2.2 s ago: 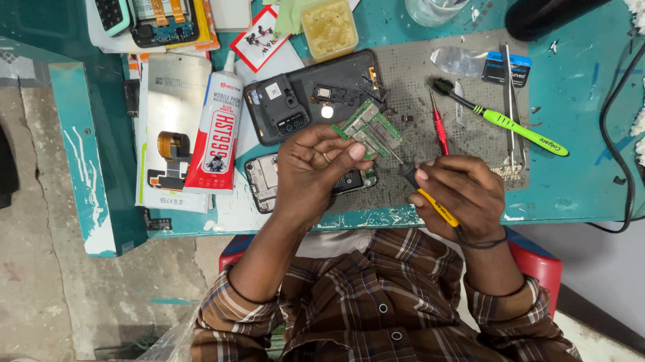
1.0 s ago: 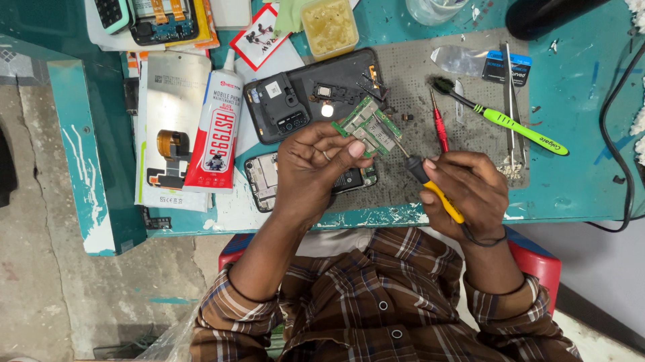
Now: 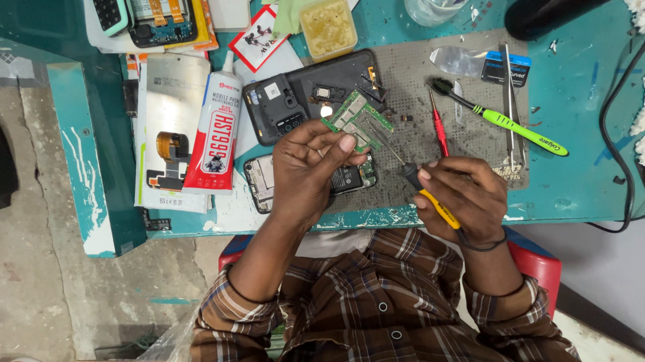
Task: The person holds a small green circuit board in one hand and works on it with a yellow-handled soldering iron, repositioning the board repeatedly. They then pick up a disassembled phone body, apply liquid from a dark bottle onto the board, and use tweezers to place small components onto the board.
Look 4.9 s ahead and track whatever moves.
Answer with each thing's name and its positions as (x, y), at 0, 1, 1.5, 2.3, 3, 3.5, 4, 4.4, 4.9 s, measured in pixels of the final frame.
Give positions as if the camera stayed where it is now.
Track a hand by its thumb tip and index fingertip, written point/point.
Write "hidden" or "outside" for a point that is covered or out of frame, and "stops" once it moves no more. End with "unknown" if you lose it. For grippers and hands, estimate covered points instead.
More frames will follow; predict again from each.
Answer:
small green circuit board: (361, 121) (360, 122) (368, 126) (360, 120) (341, 123) (348, 122) (371, 134) (377, 136) (378, 139)
yellow-handled soldering iron: (425, 193) (428, 190) (428, 189) (430, 193) (457, 196) (457, 195) (437, 196) (433, 189) (430, 190)
left hand: (347, 142)/(339, 129) (347, 143)/(340, 132) (354, 146)/(347, 137) (345, 139)/(340, 129) (346, 131)/(340, 102) (329, 127)/(342, 94) (353, 141)/(341, 100) stops
right hand: (411, 189)/(418, 177) (417, 185)/(423, 173) (414, 184)/(422, 171) (419, 189)/(425, 177) (448, 192)/(460, 173) (446, 190)/(459, 172) (424, 193)/(434, 180) (423, 184)/(428, 172) (419, 185)/(423, 177)

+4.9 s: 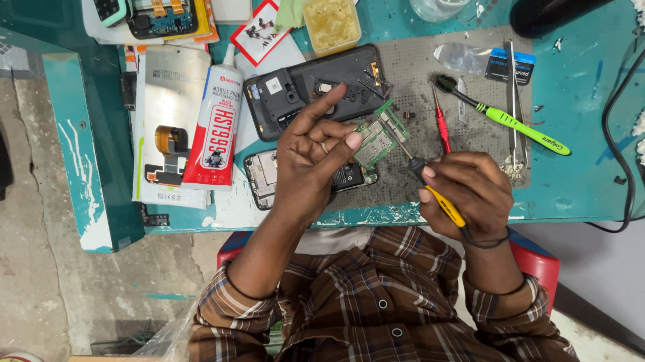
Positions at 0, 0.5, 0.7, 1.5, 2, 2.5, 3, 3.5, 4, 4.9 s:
yellow-handled soldering iron: (431, 188) (433, 186) (435, 189) (435, 191) (431, 192) (440, 190) (454, 186) (438, 187) (434, 186) (432, 185)
left hand: (358, 141)/(341, 92) (355, 142)/(339, 91) (352, 139)/(331, 88) (348, 133)/(319, 87) (349, 136)/(318, 86) (347, 136)/(316, 85) (347, 138)/(316, 85) (352, 138)/(316, 87) (355, 145)/(319, 92) (361, 146)/(321, 91)
right hand: (419, 183)/(424, 175) (424, 181)/(429, 171) (424, 182)/(430, 172) (422, 185)/(431, 176) (423, 188)/(421, 180) (432, 181)/(439, 171) (444, 178)/(445, 161) (422, 184)/(433, 176) (418, 186)/(431, 174) (414, 184)/(425, 175)

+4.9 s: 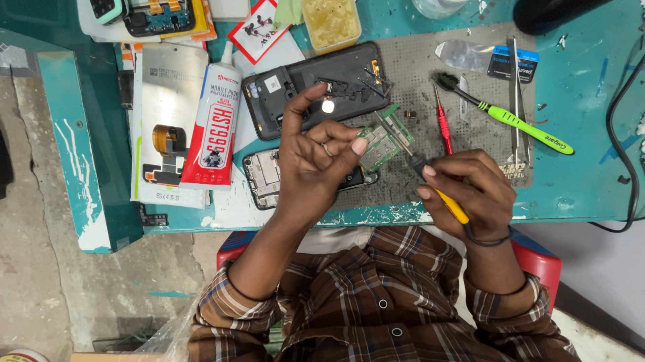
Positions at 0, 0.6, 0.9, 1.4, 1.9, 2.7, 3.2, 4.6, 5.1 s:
small green circuit board: (385, 140) (377, 134) (374, 129) (375, 131) (378, 133) (382, 135) (349, 114) (355, 116) (355, 126)
yellow-handled soldering iron: (433, 185) (434, 190) (435, 192) (449, 189) (445, 186) (441, 184) (469, 196) (468, 194) (473, 195)
left hand: (361, 145)/(321, 89) (353, 137)/(312, 87) (349, 133)/(308, 86) (350, 136)/(309, 85) (353, 137)/(311, 83) (356, 141)/(314, 87) (334, 126)/(333, 85) (363, 138)/(345, 87) (348, 131)/(346, 102)
right hand: (415, 183)/(426, 174) (416, 187)/(425, 180) (420, 187)/(427, 178) (445, 181)/(447, 165) (439, 180)/(445, 164) (430, 179)/(440, 167) (465, 192)/(472, 179) (460, 191)/(472, 178) (466, 195)/(479, 178)

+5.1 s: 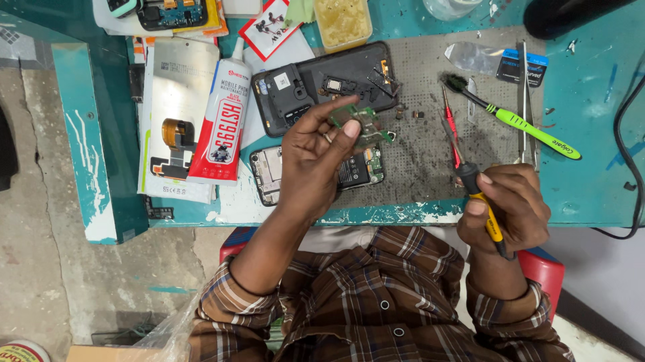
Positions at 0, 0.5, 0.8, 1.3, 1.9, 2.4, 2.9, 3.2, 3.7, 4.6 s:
small green circuit board: (362, 126) (373, 119) (376, 120) (380, 127) (384, 135) (384, 134) (383, 131) (391, 141) (401, 157) (403, 166)
yellow-handled soldering iron: (478, 197) (434, 189) (431, 188) (435, 186) (440, 188) (435, 188) (493, 189) (505, 178) (487, 180) (499, 174)
left hand: (354, 131)/(354, 102) (364, 136)/(361, 101) (365, 137)/(363, 100) (373, 152)/(370, 106) (377, 157)/(379, 113) (376, 157)/(377, 109) (375, 154)/(373, 106) (380, 170)/(383, 112) (387, 186)/(398, 125) (388, 193)/(400, 137)
right hand: (471, 197)/(484, 181) (413, 191)/(425, 181) (417, 184)/(423, 177) (421, 184)/(431, 169) (427, 186)/(437, 174) (421, 185)/(431, 178) (507, 203)/(493, 176) (508, 177)/(493, 172) (482, 167)/(478, 183) (505, 159)/(498, 176)

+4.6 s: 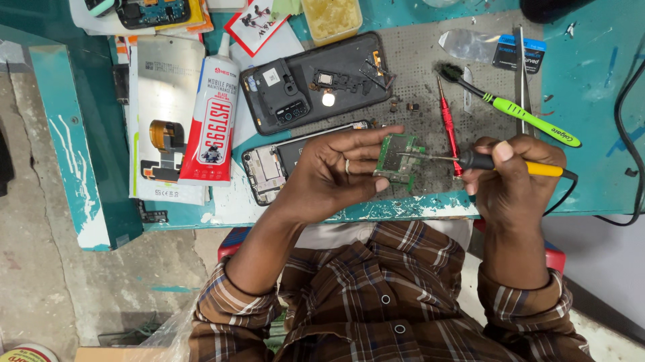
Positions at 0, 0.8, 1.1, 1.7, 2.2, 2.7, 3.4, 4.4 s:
small green circuit board: (400, 160) (401, 162) (399, 159) (393, 145) (388, 139) (386, 132) stops
yellow-handled soldering iron: (498, 164) (495, 166) (492, 167) (489, 171) (473, 176) (459, 189) (442, 188) (441, 186)
left hand: (385, 188)/(396, 130) (383, 189)/(393, 133) (382, 187)/(394, 128) (382, 175)/(388, 111) (379, 169)/(381, 109) (376, 160)/(374, 103) (379, 165)/(365, 112) (379, 161)/(366, 107)
right hand: (503, 149)/(497, 166) (496, 153)/(490, 173) (492, 153)/(486, 174) (488, 158)/(488, 174) (457, 179)/(468, 168) (434, 183)/(452, 184) (421, 187)/(436, 183) (420, 182)/(433, 179)

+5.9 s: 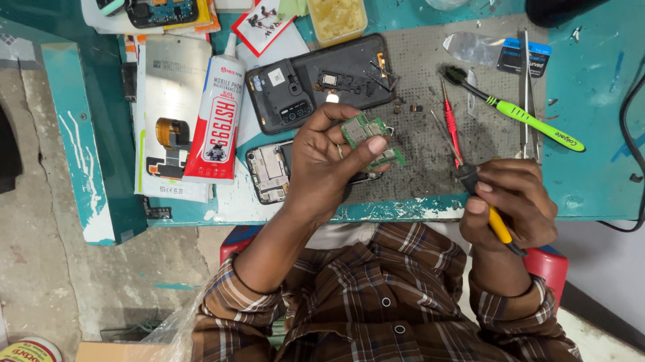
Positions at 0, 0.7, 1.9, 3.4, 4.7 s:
small green circuit board: (371, 139) (376, 158) (393, 154) (381, 143) (379, 143)
yellow-handled soldering iron: (480, 197) (507, 182) (478, 147) (431, 192) (428, 192)
left hand: (377, 141)/(363, 114) (375, 168)/(376, 168) (393, 171)/(390, 153) (377, 164)/(375, 135) (377, 162)/(375, 135)
right hand: (470, 196)/(484, 188) (529, 222)/(526, 167) (440, 171)/(473, 136) (418, 188)/(426, 180) (414, 188)/(424, 181)

